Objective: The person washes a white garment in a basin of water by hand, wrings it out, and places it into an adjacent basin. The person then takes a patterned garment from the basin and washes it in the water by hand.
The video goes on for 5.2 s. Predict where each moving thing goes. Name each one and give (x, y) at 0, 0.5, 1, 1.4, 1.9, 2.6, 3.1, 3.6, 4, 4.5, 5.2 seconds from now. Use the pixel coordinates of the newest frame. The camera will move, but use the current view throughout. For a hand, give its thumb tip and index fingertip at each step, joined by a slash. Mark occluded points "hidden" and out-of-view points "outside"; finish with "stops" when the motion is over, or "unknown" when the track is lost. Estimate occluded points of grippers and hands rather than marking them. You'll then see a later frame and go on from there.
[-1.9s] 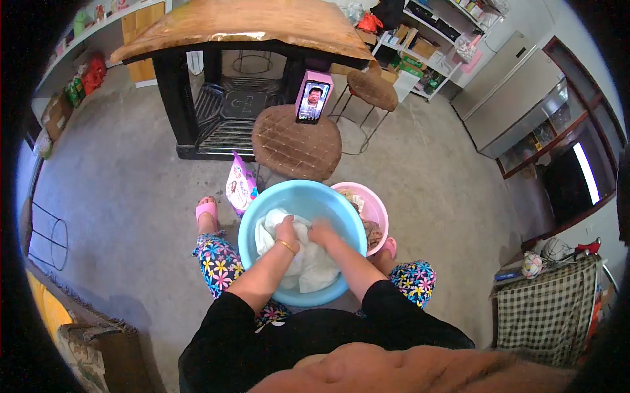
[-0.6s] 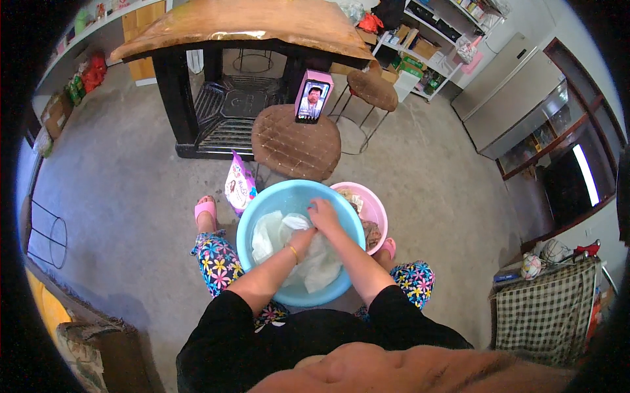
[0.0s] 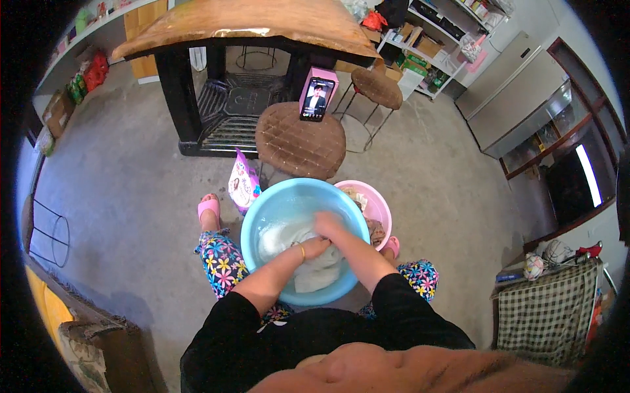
white garment: (300, 253) (298, 241) (302, 245) (295, 244) (296, 242) (294, 237) (303, 243) (305, 255) (301, 251) (307, 246) (307, 253)
left hand: (333, 241)/(332, 239) (319, 253)/(316, 250) (330, 250)/(325, 253) (310, 221)/(321, 228) (308, 225)/(318, 225) (335, 253)/(329, 245) (307, 230)/(303, 226) (287, 212)/(301, 212) (298, 219)/(307, 219) (292, 216)/(297, 213) (292, 211)/(309, 213)
right hand: (317, 225)/(316, 223) (332, 253)/(334, 251) (320, 226)/(319, 216) (315, 235)/(313, 229) (312, 226)/(315, 228) (298, 228)/(291, 216) (306, 224)/(301, 203) (299, 226)/(297, 216) (294, 234)/(296, 232) (316, 209)/(317, 205) (300, 217)/(300, 211)

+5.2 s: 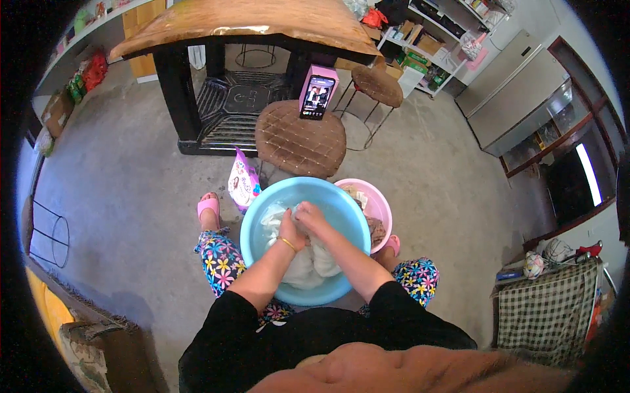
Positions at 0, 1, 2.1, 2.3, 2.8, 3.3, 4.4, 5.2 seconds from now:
left hand: (290, 211)/(307, 213) (283, 216)/(289, 212) (288, 215)/(300, 213) (291, 213)/(300, 209) (287, 211)/(294, 208) (286, 212)/(294, 212) (284, 210)/(291, 206) (307, 227)/(304, 217)
right hand: (297, 217)/(297, 211) (309, 210)/(310, 204) (288, 220)/(293, 219) (308, 206)/(313, 206) (299, 230)/(295, 215) (298, 219)/(298, 215) (305, 224)/(306, 217) (295, 211)/(296, 209)

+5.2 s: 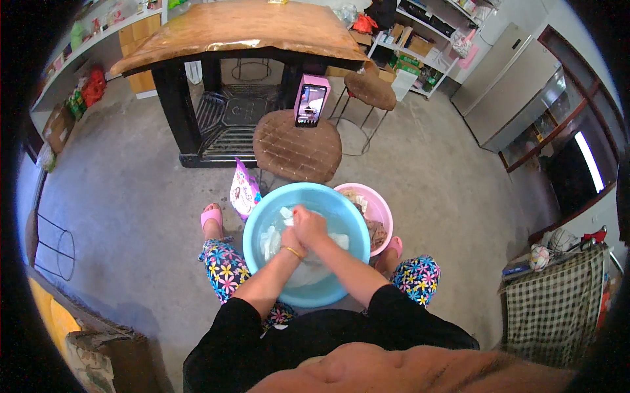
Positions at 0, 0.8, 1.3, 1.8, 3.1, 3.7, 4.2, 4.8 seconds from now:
white garment: (303, 251) (304, 246) (306, 239) (303, 241) (302, 243) (288, 240) (295, 242) (305, 248)
left hand: (309, 231)/(306, 221) (308, 222)/(316, 230) (294, 227)/(302, 224) (300, 230)/(307, 226) (309, 240)/(305, 233) (308, 246)/(297, 240) (306, 235)/(314, 235) (296, 227)/(311, 229)
right hand: (297, 215)/(298, 214) (311, 210)/(311, 208) (293, 233)/(291, 230) (304, 220)/(302, 217) (292, 251)/(290, 245) (312, 223)/(311, 214) (302, 223)/(303, 217) (295, 252)/(294, 252)

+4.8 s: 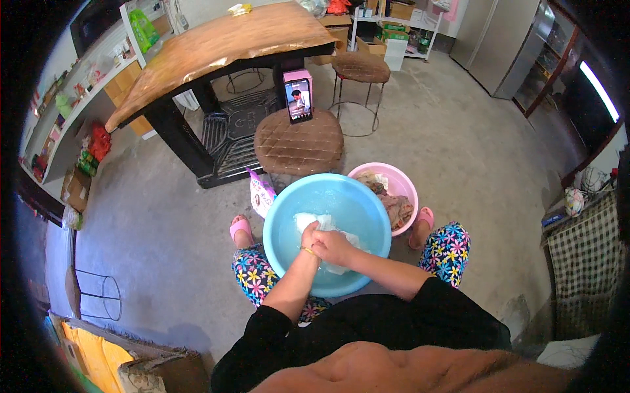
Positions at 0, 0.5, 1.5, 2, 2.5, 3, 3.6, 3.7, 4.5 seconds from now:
white garment: (327, 239) (333, 245) (337, 252) (336, 255) (332, 251) (332, 246) (332, 223) (332, 222) (334, 236)
left hand: (315, 221)/(331, 218) (321, 219)/(328, 220) (317, 217)/(333, 221) (313, 221)/(322, 218) (314, 219)/(319, 220) (332, 233)/(319, 221) (321, 190)/(322, 185) (319, 188)/(321, 184) (324, 227)/(323, 221)
right hand: (315, 245)/(314, 245) (335, 209)/(336, 210) (335, 217)/(334, 206) (306, 239)/(308, 233) (323, 208)/(327, 206) (326, 211)/(322, 206) (356, 171)/(340, 156) (358, 173)/(341, 158) (344, 203)/(343, 198)

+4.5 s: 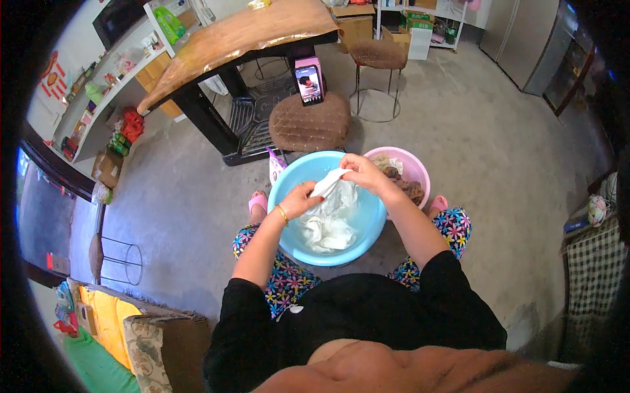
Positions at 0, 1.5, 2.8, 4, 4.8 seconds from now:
white garment: (330, 209) (323, 223) (323, 186) (335, 196) (338, 199)
left hand: (321, 200)/(322, 194) (306, 186)/(308, 195) (280, 141)/(282, 137) (342, 231)/(339, 224) (341, 219)/(336, 213)
right hand: (340, 177)/(340, 173) (349, 200)/(320, 187) (357, 153)/(359, 153) (382, 152)/(377, 147) (367, 167)/(363, 160)

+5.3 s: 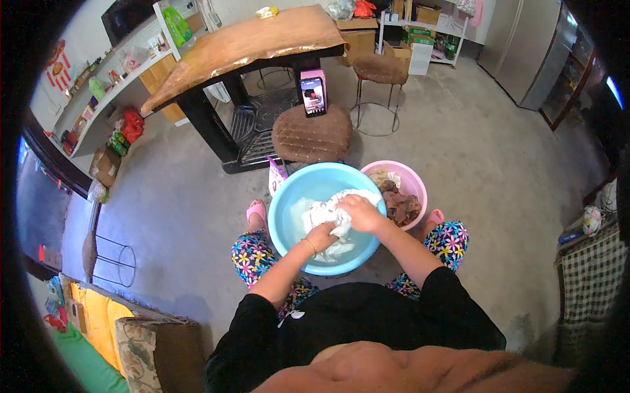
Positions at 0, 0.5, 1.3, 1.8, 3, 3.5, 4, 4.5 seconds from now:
white garment: (332, 220) (325, 234) (320, 222) (324, 242) (318, 227) (315, 219) (324, 223) (326, 242)
left hand: (335, 238)/(334, 231) (322, 230)/(325, 227) (300, 188)/(308, 187) (324, 205)/(323, 206) (300, 177)/(311, 173) (264, 178)/(273, 173) (291, 206)/(290, 196) (319, 232)/(319, 217)
right hand: (353, 212)/(343, 204) (348, 217)/(341, 211) (337, 197)/(328, 187) (326, 222)/(318, 214) (328, 218)/(325, 201) (349, 202)/(343, 192) (337, 189)/(338, 180) (326, 221)/(319, 210)

